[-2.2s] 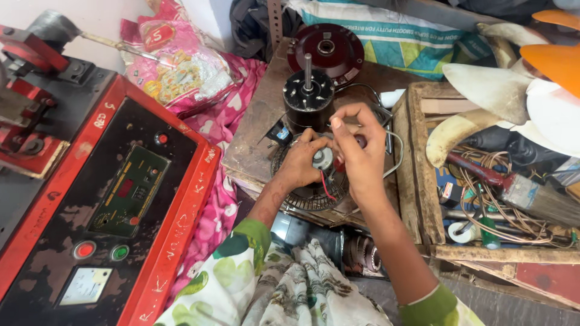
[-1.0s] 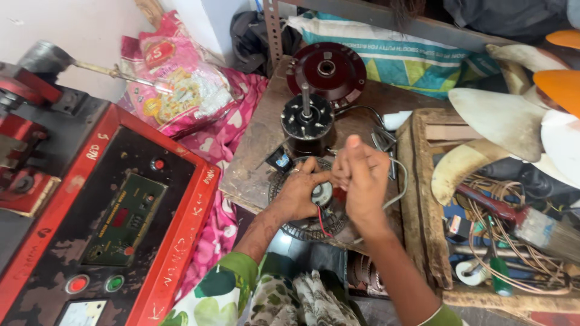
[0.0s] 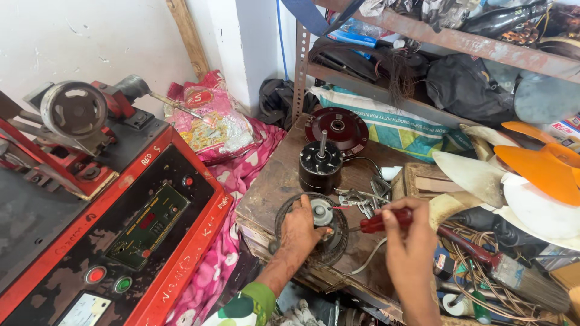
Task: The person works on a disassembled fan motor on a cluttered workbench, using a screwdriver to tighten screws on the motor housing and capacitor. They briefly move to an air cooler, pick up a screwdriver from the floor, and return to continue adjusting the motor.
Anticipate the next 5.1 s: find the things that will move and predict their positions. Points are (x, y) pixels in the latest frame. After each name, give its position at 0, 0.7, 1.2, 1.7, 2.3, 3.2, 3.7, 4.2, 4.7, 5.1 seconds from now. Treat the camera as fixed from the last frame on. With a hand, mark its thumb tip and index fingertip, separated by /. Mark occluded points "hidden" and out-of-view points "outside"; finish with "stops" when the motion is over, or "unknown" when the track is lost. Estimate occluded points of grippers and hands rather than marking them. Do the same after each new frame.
red-handled screwdriver: (370, 225) (359, 222) (356, 223) (359, 224) (359, 226) (365, 234) (366, 237) (367, 235) (370, 254) (367, 251)
left hand: (330, 232)/(307, 203) (325, 238)/(329, 199) (324, 239)/(319, 199) (324, 240)/(319, 200) (323, 239)/(318, 200) (329, 248)/(324, 211) (329, 249)/(323, 210) (329, 249)/(324, 212) (316, 249)/(317, 211) (316, 254)/(324, 215)
right hand: (390, 212)/(396, 207) (371, 213)/(376, 208) (369, 215)/(373, 211) (374, 216)/(378, 212) (373, 218)/(379, 215) (386, 230)/(392, 227) (383, 231)/(394, 230) (384, 226)/(394, 224) (397, 241)/(412, 242) (394, 245)/(409, 246)

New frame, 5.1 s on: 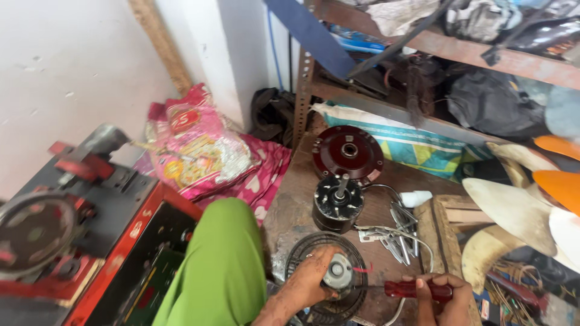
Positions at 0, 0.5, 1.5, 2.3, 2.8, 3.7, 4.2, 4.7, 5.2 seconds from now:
red-handled screwdriver: (393, 289) outside (430, 322) (426, 317) (419, 307) stops
small fan motor assembly with round black grille: (332, 275) (342, 289) (378, 278) (376, 278) (374, 281) (372, 283) (370, 281) (370, 282) (377, 285)
left hand: (337, 297)/(342, 251) (343, 311)/(360, 268) (377, 300)/(391, 256) (375, 298)/(389, 253) (374, 298)/(387, 251) (377, 302)/(384, 254) (375, 301)/(381, 254) (369, 301)/(387, 257) (398, 314)/(385, 248)
right hand: (423, 282)/(439, 282) outside outside (446, 322)/outside (426, 306)/(437, 317) (473, 298)/(452, 322) (461, 293)/(439, 316) (462, 296)/(444, 323) (455, 296)/(437, 319)

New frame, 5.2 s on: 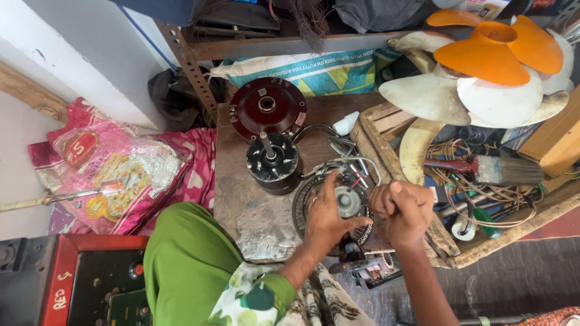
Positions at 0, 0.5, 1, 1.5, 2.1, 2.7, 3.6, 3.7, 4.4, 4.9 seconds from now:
red-handled screwdriver: (374, 207) (372, 207) (377, 208) (382, 208) (385, 214) (387, 220) hidden hidden (384, 204) (385, 200)
left hand: (367, 223)/(336, 173) (354, 221)/(347, 190) (347, 227)/(355, 194) (347, 224)/(352, 191) (348, 223)/(349, 188) (351, 228)/(356, 193) (357, 220)/(363, 186) (357, 222)/(365, 190) (351, 229)/(363, 197) (344, 221)/(360, 185)
right hand: (399, 185)/(393, 212) (399, 187)/(394, 213) (381, 197)/(386, 223) (418, 180)/(414, 204) (382, 195)/(383, 215) (437, 205)/(430, 231) (408, 193)/(381, 216) (412, 199)/(384, 223) (424, 164)/(411, 195) (411, 156)/(401, 177)

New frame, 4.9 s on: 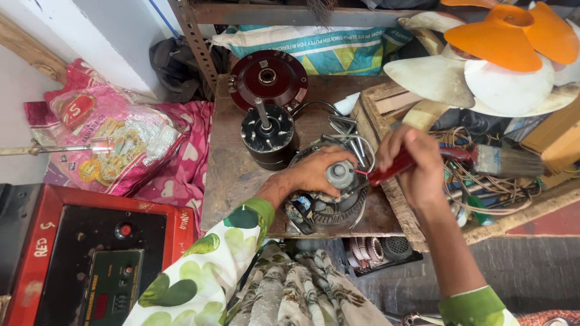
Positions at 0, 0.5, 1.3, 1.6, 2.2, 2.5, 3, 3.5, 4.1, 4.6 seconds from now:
red-handled screwdriver: (379, 176) (385, 180) (367, 161) (354, 155) (349, 152) (347, 160) (348, 145) (343, 150) (343, 165) (345, 155)
small fan motor assembly with round black grille: (334, 185) (330, 177) (324, 173) (319, 171) stops
left hand: (336, 200)/(356, 165) (336, 186)/(339, 147) (336, 193)/(313, 141) (332, 194)/(298, 149) (310, 203)/(288, 147) (308, 206)/(293, 147) (300, 205)/(296, 147) (303, 203)/(293, 144) stops
right hand: (409, 131)/(398, 153) (428, 145)/(411, 160) (367, 122)/(369, 125) (352, 126)/(351, 148) (352, 107)/(343, 116) (362, 112)/(347, 143) (350, 89)/(348, 108) (340, 104)/(343, 112) (338, 116)/(335, 138) (367, 100)/(350, 123)

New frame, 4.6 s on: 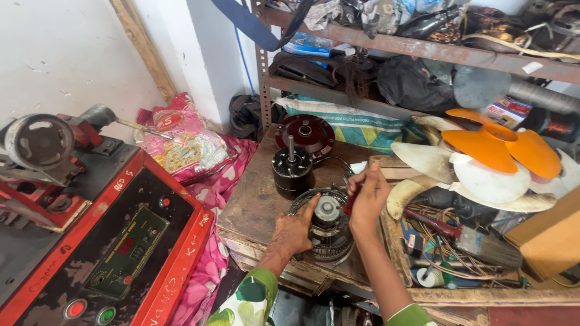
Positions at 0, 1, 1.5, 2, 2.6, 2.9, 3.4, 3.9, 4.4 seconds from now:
red-handled screwdriver: (349, 205) (371, 229) (359, 220) (350, 217) (350, 253) (363, 220) (354, 221) (346, 235) (351, 226)
right hand: (374, 166)/(359, 181) (388, 191)/(387, 212) (377, 190)/(375, 206) (341, 199)/(358, 210) (332, 251)/(345, 259) (361, 198)/(373, 214) (354, 196)/(364, 214) (335, 218)/(347, 233) (347, 205)/(359, 222)

